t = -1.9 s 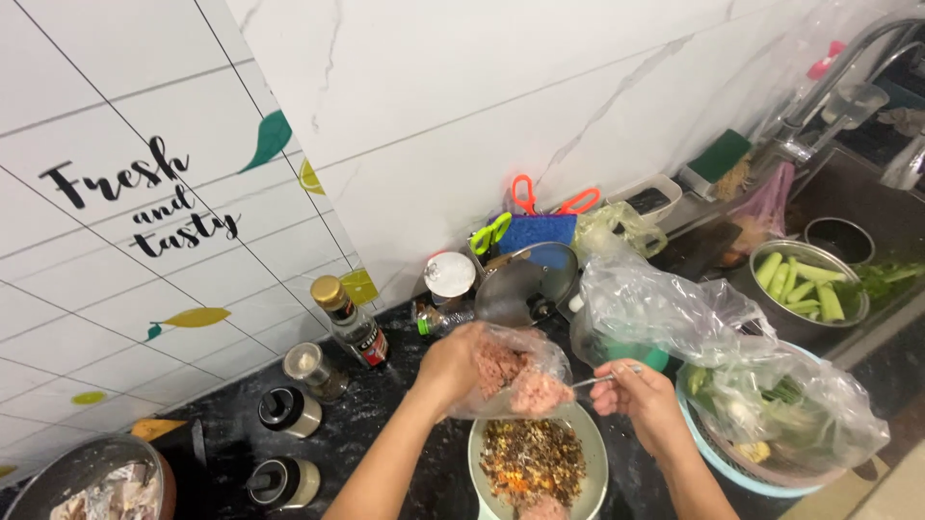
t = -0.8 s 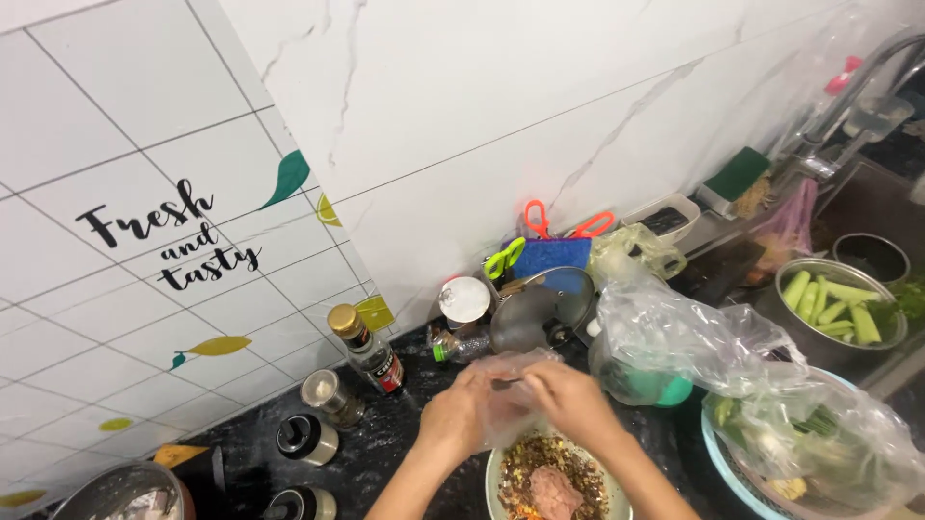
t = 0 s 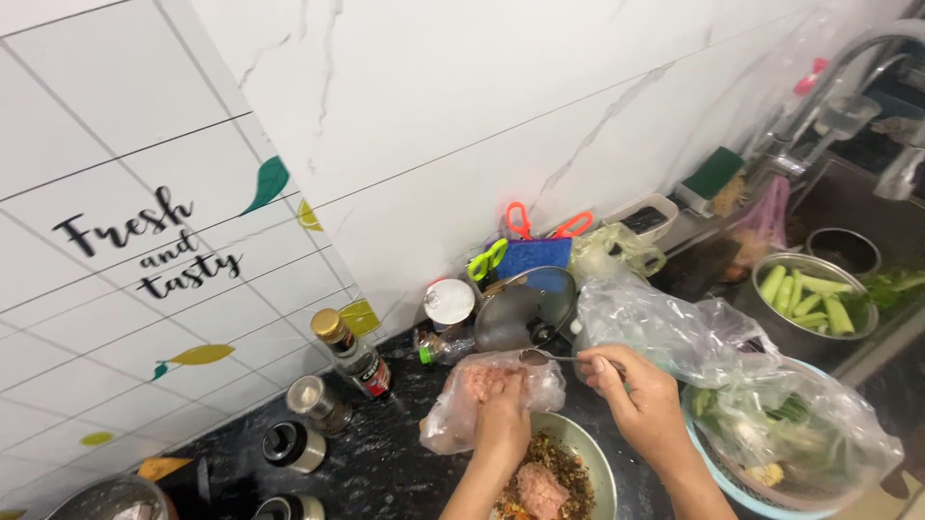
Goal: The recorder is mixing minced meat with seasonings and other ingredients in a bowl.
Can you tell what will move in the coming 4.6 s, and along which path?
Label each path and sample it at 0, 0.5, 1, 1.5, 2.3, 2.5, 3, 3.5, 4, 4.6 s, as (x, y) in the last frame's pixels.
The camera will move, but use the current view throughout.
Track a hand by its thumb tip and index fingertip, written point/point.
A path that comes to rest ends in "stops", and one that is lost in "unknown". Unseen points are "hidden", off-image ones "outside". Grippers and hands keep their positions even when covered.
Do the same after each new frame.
metal spoon: (558, 358) (592, 360) (601, 364) (517, 387) (527, 389) (529, 389) (533, 390) (536, 385) (577, 463) hidden
clear plastic bag of minced meat: (488, 396) (498, 387) (499, 391) (483, 393) (504, 381) (503, 384) (494, 389) (498, 388) (516, 390) (504, 385)
left hand: (522, 411)/(515, 373) (529, 408)/(527, 399) (558, 420)/(539, 407) (545, 489)/(541, 472) (491, 425)/(492, 405) (487, 429)/(488, 399) (473, 432)/(476, 384) (460, 426)/(474, 388) (470, 414)/(479, 376) (468, 410)/(467, 366)
right hand: (597, 362)/(587, 355) (645, 367)/(628, 361) (658, 372)/(638, 365) (539, 378)/(535, 371) (559, 378)/(558, 369) (561, 373)/(559, 366) (555, 374)/(541, 381) (570, 374)/(556, 377) (612, 471)/(599, 461) (518, 396)/(512, 380)

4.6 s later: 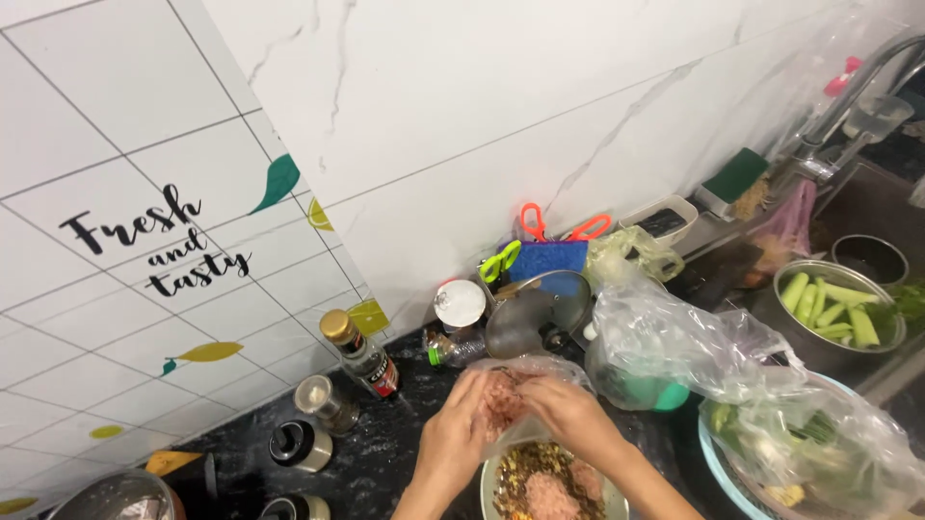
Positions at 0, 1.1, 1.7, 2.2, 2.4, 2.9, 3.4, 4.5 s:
metal spoon: hidden (534, 393) (538, 396) (600, 405) (618, 451) (593, 479) hidden (545, 388)
left hand: (479, 417)/(480, 372) (481, 436)/(491, 382) (477, 436)/(488, 381) (474, 400)/(482, 350) (474, 385)/(481, 338) (482, 420)/(501, 382) (481, 425)/(490, 376) (464, 413)/(479, 358)
right hand: (531, 403)/(525, 387) (547, 381)/(537, 388) (560, 382)/(545, 389) (642, 390)/(622, 396) (654, 440)/(633, 445) (619, 494)/(608, 479) (553, 382)/(549, 370) (590, 379)/(574, 383)

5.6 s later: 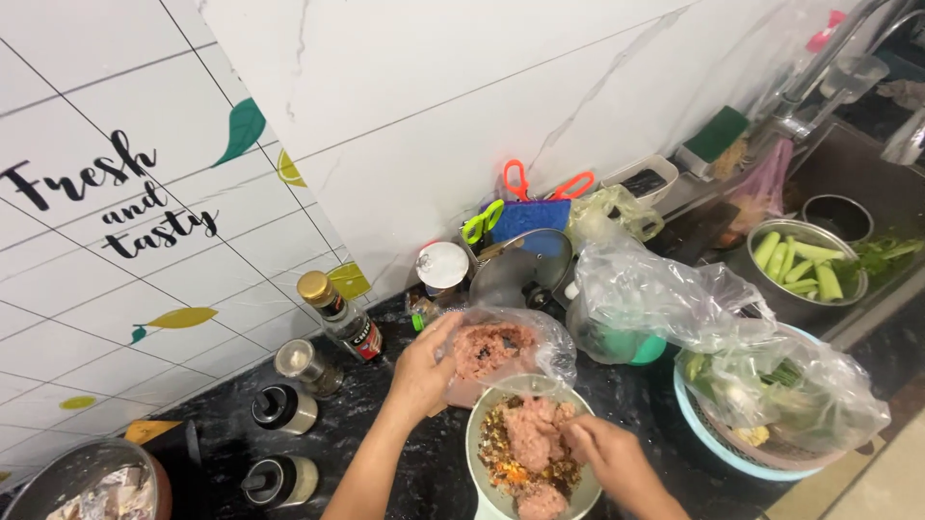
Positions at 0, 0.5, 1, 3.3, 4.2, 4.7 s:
metal spoon: (554, 425) (561, 450) hidden (592, 422) (496, 348) (494, 349)
clear plastic bag of minced meat: (502, 354) (499, 356) (498, 356) (493, 349) (484, 365) (479, 366)
left hand: (444, 355)/(453, 311) (442, 370)/(456, 323) (447, 402)/(462, 351) outside/(464, 486) (472, 397)/(441, 359) (427, 371)/(444, 362)
right hand: (577, 431)/(573, 429) (583, 445)/(576, 443) (540, 349)/(538, 339) (627, 429)/(616, 419) (500, 350)/(494, 347) (500, 343)/(488, 347)

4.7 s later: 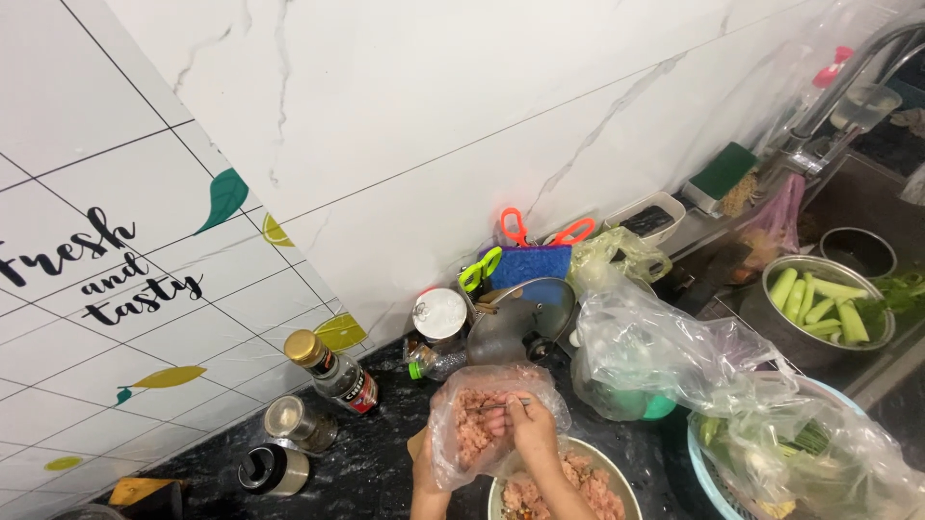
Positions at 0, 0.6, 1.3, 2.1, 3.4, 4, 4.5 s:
metal spoon: (504, 403) (505, 411) (589, 499) (511, 422) (515, 429) (602, 515) outside
left hand: (434, 422)/(452, 412) (439, 437)/(430, 413) (429, 460)/(429, 431) (466, 421)/(512, 427) (433, 443)/(428, 424) (454, 499)/(454, 473) unknown
right hand: (511, 397)/(499, 401) (527, 407)/(511, 407) outside/(619, 512) (525, 417)/(516, 417) (546, 427)/(529, 425) outside outside

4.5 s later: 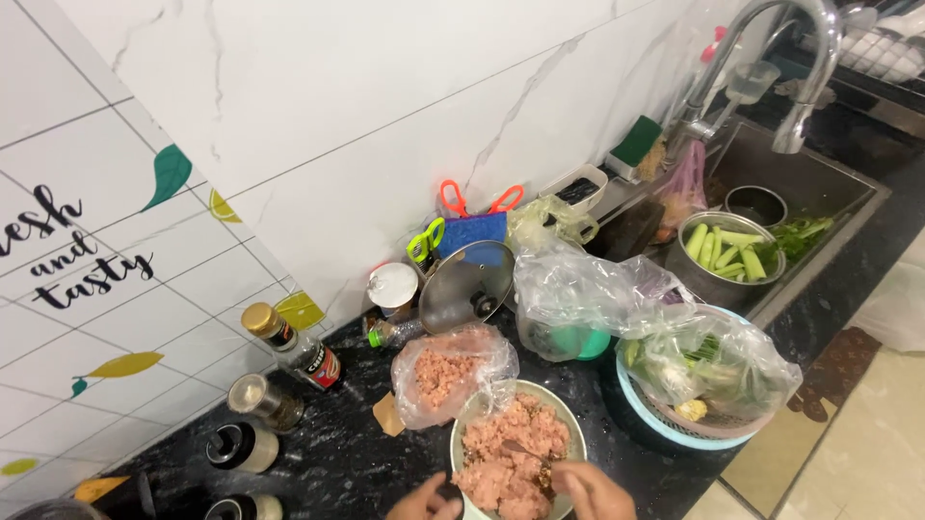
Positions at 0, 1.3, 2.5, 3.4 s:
metal spoon: (533, 455) (495, 391) (472, 368) (470, 369)
right hand: (565, 476)/(555, 471) (534, 410)/(523, 402) (497, 357)/(486, 361) (494, 378)/(489, 372)

